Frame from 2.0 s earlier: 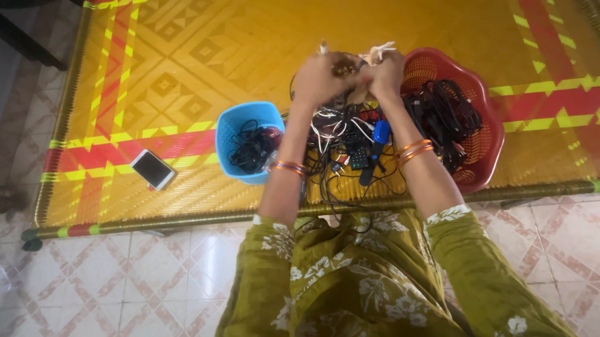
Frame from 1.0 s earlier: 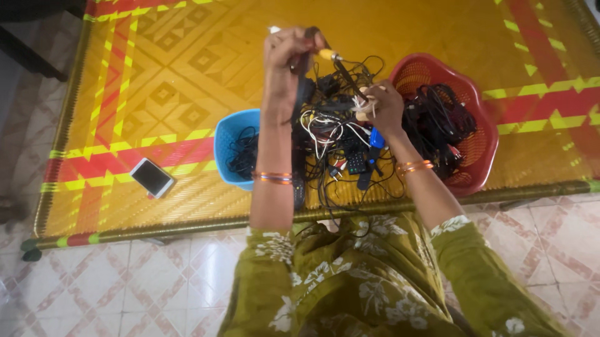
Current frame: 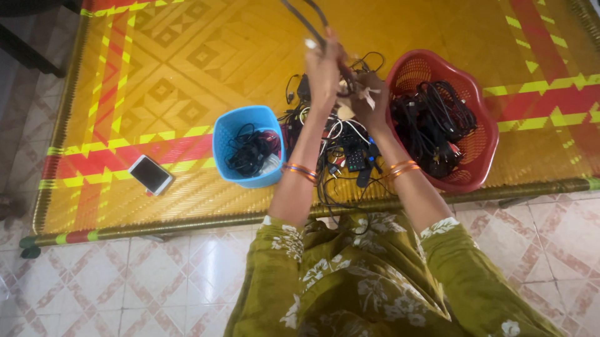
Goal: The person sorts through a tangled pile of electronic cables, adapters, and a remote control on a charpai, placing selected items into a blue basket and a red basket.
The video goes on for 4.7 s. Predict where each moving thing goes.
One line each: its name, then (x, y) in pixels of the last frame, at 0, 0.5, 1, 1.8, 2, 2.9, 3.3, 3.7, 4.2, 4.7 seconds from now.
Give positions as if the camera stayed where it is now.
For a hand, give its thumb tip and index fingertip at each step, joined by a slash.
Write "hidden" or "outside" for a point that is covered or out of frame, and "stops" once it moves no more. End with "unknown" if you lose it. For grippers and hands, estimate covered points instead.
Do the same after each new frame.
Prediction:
black AV cable with RCA plugs: (330, 49) (214, 22) (279, 45) (318, 52) (293, 36) (347, 56) (325, 43) (287, 22) (341, 65) (341, 66)
beige cloth rag: (356, 103) (380, 117) (394, 80) (342, 86) (341, 104) (352, 93) (344, 99) (346, 111) (353, 87) (354, 89)
left hand: (330, 31)/(341, 59) outside/(181, 12) (275, 12)/(279, 45) (308, 20)/(311, 38) outside/(262, 13) (351, 60)/(339, 67) (307, 2)/(318, 20) unknown
right hand: (337, 95)/(352, 83) (380, 104)/(387, 110) (383, 69)/(399, 58) (335, 87)/(331, 70) (349, 103)/(339, 87) (346, 90)/(345, 75) (341, 97)/(344, 90) (346, 108)/(347, 103) (355, 85)/(350, 81) (344, 93)/(349, 82)

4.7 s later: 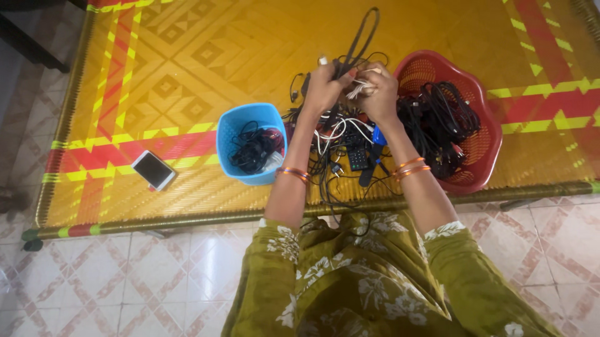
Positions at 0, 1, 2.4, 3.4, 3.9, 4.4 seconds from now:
black AV cable with RCA plugs: (348, 64) (350, 76) (357, 84) (365, 90) (379, 37) (353, 91)
beige cloth rag: (361, 87) (364, 175) stops
left hand: (352, 71)/(344, 75) (348, 85)/(352, 87) (336, 66)/(340, 78) (342, 71)/(344, 74) (365, 112)/(365, 115) (352, 103)/(337, 97)
right hand: (350, 91)/(355, 79) (347, 71)/(345, 55) (372, 76)/(362, 83) (377, 76)/(359, 98) (376, 41)/(365, 25) (355, 97)/(354, 105)

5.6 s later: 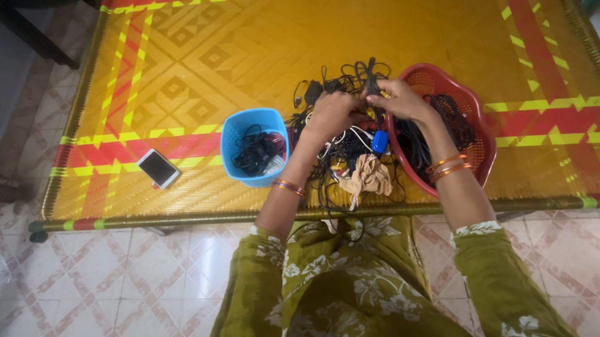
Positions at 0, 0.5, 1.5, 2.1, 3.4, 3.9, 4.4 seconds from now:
black AV cable with RCA plugs: (371, 86) (355, 96) (360, 92) (354, 90) (393, 82) (367, 96) (371, 81)
left hand: (366, 119)/(361, 112) (359, 104)/(348, 76) (358, 97)/(358, 78) (349, 81)/(354, 65) (364, 93)/(361, 94) (369, 93)/(355, 85) (361, 89)/(354, 93)
right hand: (367, 101)/(364, 99) (366, 114)/(364, 119) (362, 118)/(364, 92) (345, 114)/(355, 75) (387, 96)/(389, 85) (358, 110)/(356, 106) (360, 93)/(353, 92)

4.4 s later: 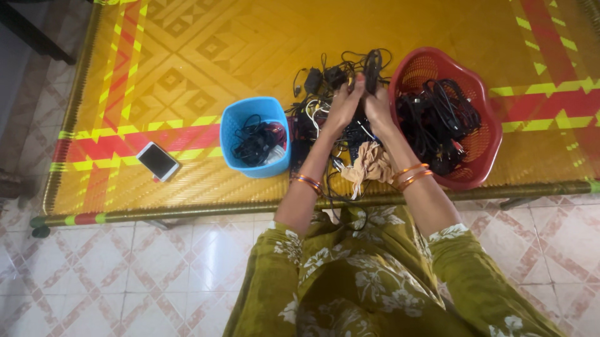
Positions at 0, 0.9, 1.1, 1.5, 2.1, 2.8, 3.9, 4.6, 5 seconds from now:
black AV cable with RCA plugs: (371, 73) (344, 82) (354, 104) (389, 140) (378, 134) (375, 125) (357, 107) (346, 77) (344, 77)
red plastic basket: (444, 118) (444, 118) (444, 118) (463, 113) (480, 109) (472, 110) stops
small blue plastic gadget: hidden hidden (385, 126) (390, 127) (390, 127) (395, 125) (392, 136) stops
left hand: (362, 82)/(355, 86) (357, 90)/(360, 95) (365, 104)/(365, 111) (394, 151)/(392, 156) (384, 138)/(384, 142) (383, 127)/(384, 131) (366, 116)/(367, 118) (362, 71)/(330, 63) (351, 64)/(358, 65)
right hand: (360, 85)/(354, 85) (367, 109)/(366, 93) (389, 128)/(385, 122) (408, 133)/(401, 128) (406, 143)/(397, 137) (402, 136)/(397, 129) (398, 82)/(394, 83) (366, 76)/(366, 67) (368, 77)/(368, 70)

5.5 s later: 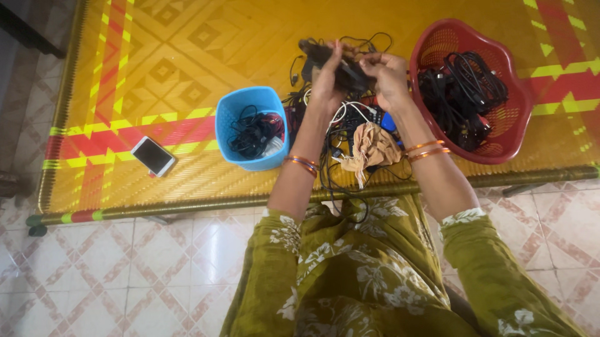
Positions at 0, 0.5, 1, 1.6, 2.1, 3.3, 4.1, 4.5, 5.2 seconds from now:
black AV cable with RCA plugs: (336, 66) (348, 72) (341, 70) (352, 71) (363, 68) (363, 59) (364, 62) (363, 65) (372, 69)
left hand: (339, 50)/(340, 49) (357, 63)/(352, 49) (323, 60)/(328, 61) (339, 67)/(343, 68) (348, 65)/(343, 52) (360, 58)/(368, 68) (364, 61)/(365, 51) (368, 58)/(369, 63) (369, 65)/(367, 69)
right hand: (362, 64)/(361, 59) (371, 64)/(368, 67) (381, 60)/(380, 55) (352, 83)/(353, 57) (362, 66)/(364, 57) (368, 67)/(363, 45) (371, 57)/(369, 50) (373, 59)/(370, 52) (380, 33)/(378, 29)

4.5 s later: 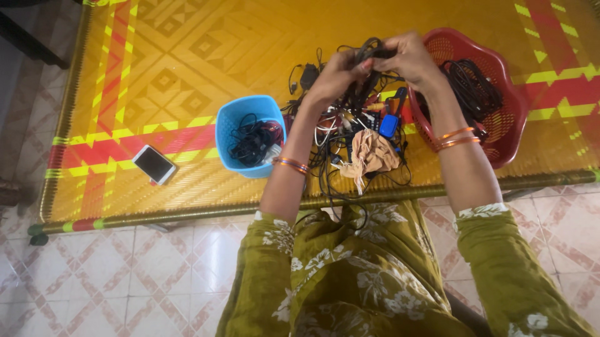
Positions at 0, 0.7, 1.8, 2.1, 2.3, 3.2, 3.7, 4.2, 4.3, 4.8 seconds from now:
black AV cable with RCA plugs: (364, 69) (372, 74) (358, 77) (355, 84) (356, 86) (350, 89) (358, 94) (370, 95) (373, 103) (367, 99)
left hand: (368, 62)/(369, 68) (369, 69)/(367, 74) (363, 69)/(354, 73) (360, 74)/(361, 83) (360, 74)/(364, 80) (351, 82)/(347, 63) (359, 77)/(373, 79) (373, 86)/(376, 83) (376, 92)/(377, 90) (371, 95)/(372, 92)
right hand: (373, 64)/(370, 57) (380, 39)/(378, 35) (369, 57)/(359, 53) (365, 73)/(358, 65) (366, 84)/(359, 72) (360, 93)/(358, 86) (371, 82)/(370, 82) (376, 74)/(378, 68) (375, 79)/(375, 71) (374, 83)/(381, 84)

